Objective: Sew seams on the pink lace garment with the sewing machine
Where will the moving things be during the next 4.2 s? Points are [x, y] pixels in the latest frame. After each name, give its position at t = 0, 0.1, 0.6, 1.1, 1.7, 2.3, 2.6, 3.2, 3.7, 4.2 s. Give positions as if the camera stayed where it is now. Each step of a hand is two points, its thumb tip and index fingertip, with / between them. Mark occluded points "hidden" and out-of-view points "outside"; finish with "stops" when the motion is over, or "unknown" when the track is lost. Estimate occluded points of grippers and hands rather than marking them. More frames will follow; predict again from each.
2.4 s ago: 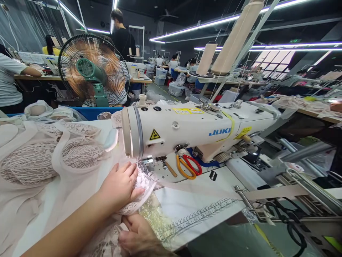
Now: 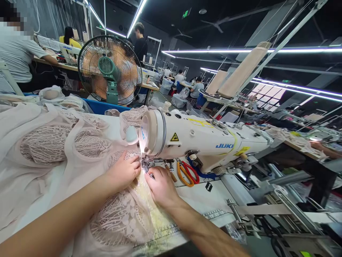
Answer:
pink lace bra: [120, 196] [119, 196] [118, 203] [120, 190] [125, 193] [128, 193] [128, 191] [130, 187] [130, 181] [131, 172]
left hand: [132, 172]/[140, 173] [131, 170]/[140, 170] [134, 196]/[133, 198] [131, 172]/[129, 171] unknown
right hand: [151, 180]/[147, 179] [151, 181]/[147, 179] [162, 207]/[152, 202] [140, 209]/[136, 215] [151, 203]/[144, 187] [154, 195]/[146, 182] [154, 192]/[146, 179] [152, 197]/[152, 199] [146, 192]/[147, 192] [144, 187]/[143, 175]

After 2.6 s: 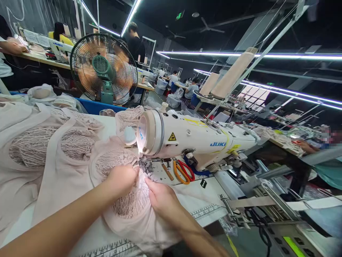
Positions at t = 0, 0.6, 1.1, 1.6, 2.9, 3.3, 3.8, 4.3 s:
pink lace bra: [126, 191] [128, 187] [128, 182] [129, 172] [127, 167] [125, 155] [125, 153] [123, 144]
left hand: [128, 180]/[134, 173] [131, 172]/[126, 170] [124, 196]/[119, 175] [117, 173]/[118, 153] [118, 151]/[115, 146] [143, 185]/[144, 188] [134, 189]/[135, 190] [138, 183]/[138, 185]
right hand: [152, 191]/[144, 179] [150, 196]/[150, 198] [144, 191]/[145, 192] [142, 187]/[141, 175] [149, 199]/[147, 198] [149, 196]/[147, 197] [150, 197]/[147, 191] [146, 190]/[144, 177]

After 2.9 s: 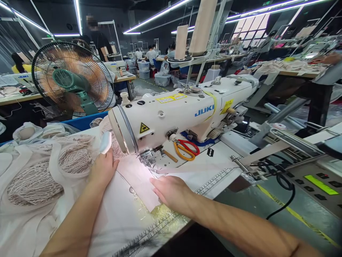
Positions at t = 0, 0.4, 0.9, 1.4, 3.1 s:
pink lace bra: [128, 170] [120, 160] [119, 159] [114, 151] hidden
pink lace bra: [72, 163] [72, 163] [72, 163] [72, 163] [59, 170]
left hand: [115, 158]/[112, 155] [146, 182]/[149, 183] [140, 188]/[142, 188] [142, 182]/[144, 182] [70, 157]/[59, 151]
right hand: [158, 191]/[156, 190] [157, 188]/[156, 190] [157, 190]/[155, 184] [153, 184]/[148, 172] [149, 186]/[143, 176]

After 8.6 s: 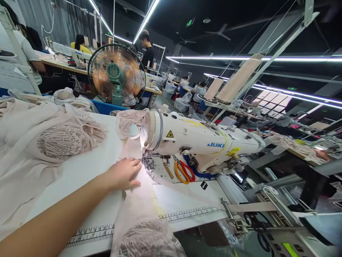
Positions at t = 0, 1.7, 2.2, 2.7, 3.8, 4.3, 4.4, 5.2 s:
pink lace bra: [140, 221] [145, 220] [142, 212] [137, 199] [125, 195] [113, 198] [113, 199] [117, 203]
left hand: [139, 182]/[141, 169] [138, 171]/[139, 170] [142, 170]/[140, 173] [139, 167]/[139, 173] [143, 187]/[144, 174] [128, 177]/[140, 175] [129, 184]/[141, 184] [138, 199]/[141, 193]

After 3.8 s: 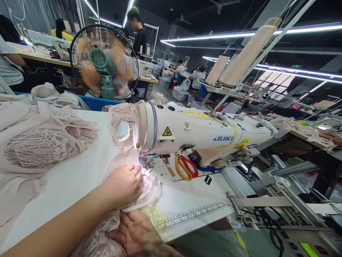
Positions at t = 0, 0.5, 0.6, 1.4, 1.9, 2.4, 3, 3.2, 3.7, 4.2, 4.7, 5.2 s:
pink lace bra: [120, 203] [108, 206] [107, 208] [112, 211] [113, 202] [112, 199] [109, 195] [108, 195] [117, 191] [123, 192] [122, 189] [122, 188]
left hand: [141, 189]/[141, 175] [124, 181]/[137, 177] [125, 189]/[138, 186] [135, 206]/[139, 197] [135, 191]/[140, 180] [134, 178]/[138, 177] [131, 168]/[137, 163] [132, 165]/[135, 165] [136, 166]/[125, 172] [120, 178]/[131, 173] [134, 173]/[133, 173] [137, 171]/[136, 168]
right hand: [130, 230]/[115, 207] [119, 250]/[108, 223] [141, 226]/[132, 220] [159, 200]/[149, 195] [150, 189]/[142, 179] [149, 193]/[142, 171] [148, 189]/[142, 178] [148, 185]/[141, 179] [144, 216]/[148, 184] [140, 195]/[145, 206] [141, 196]/[146, 208] [143, 192]/[147, 203]

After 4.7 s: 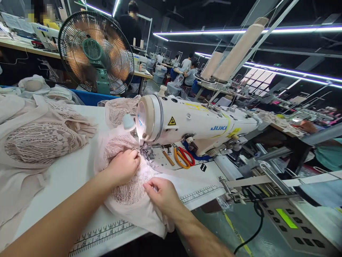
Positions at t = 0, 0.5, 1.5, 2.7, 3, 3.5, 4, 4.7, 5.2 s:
pink lace bra: [127, 180] [126, 179] [132, 164] [130, 152] [129, 149] [127, 142] [125, 138] [122, 133] [122, 134]
left hand: [137, 164]/[136, 165] [139, 162]/[138, 161] [128, 179]/[132, 159] [121, 148]/[119, 136] [120, 142]/[116, 134] [143, 189]/[147, 179] [137, 177]/[144, 173] [130, 166]/[139, 165] [137, 174]/[142, 165]

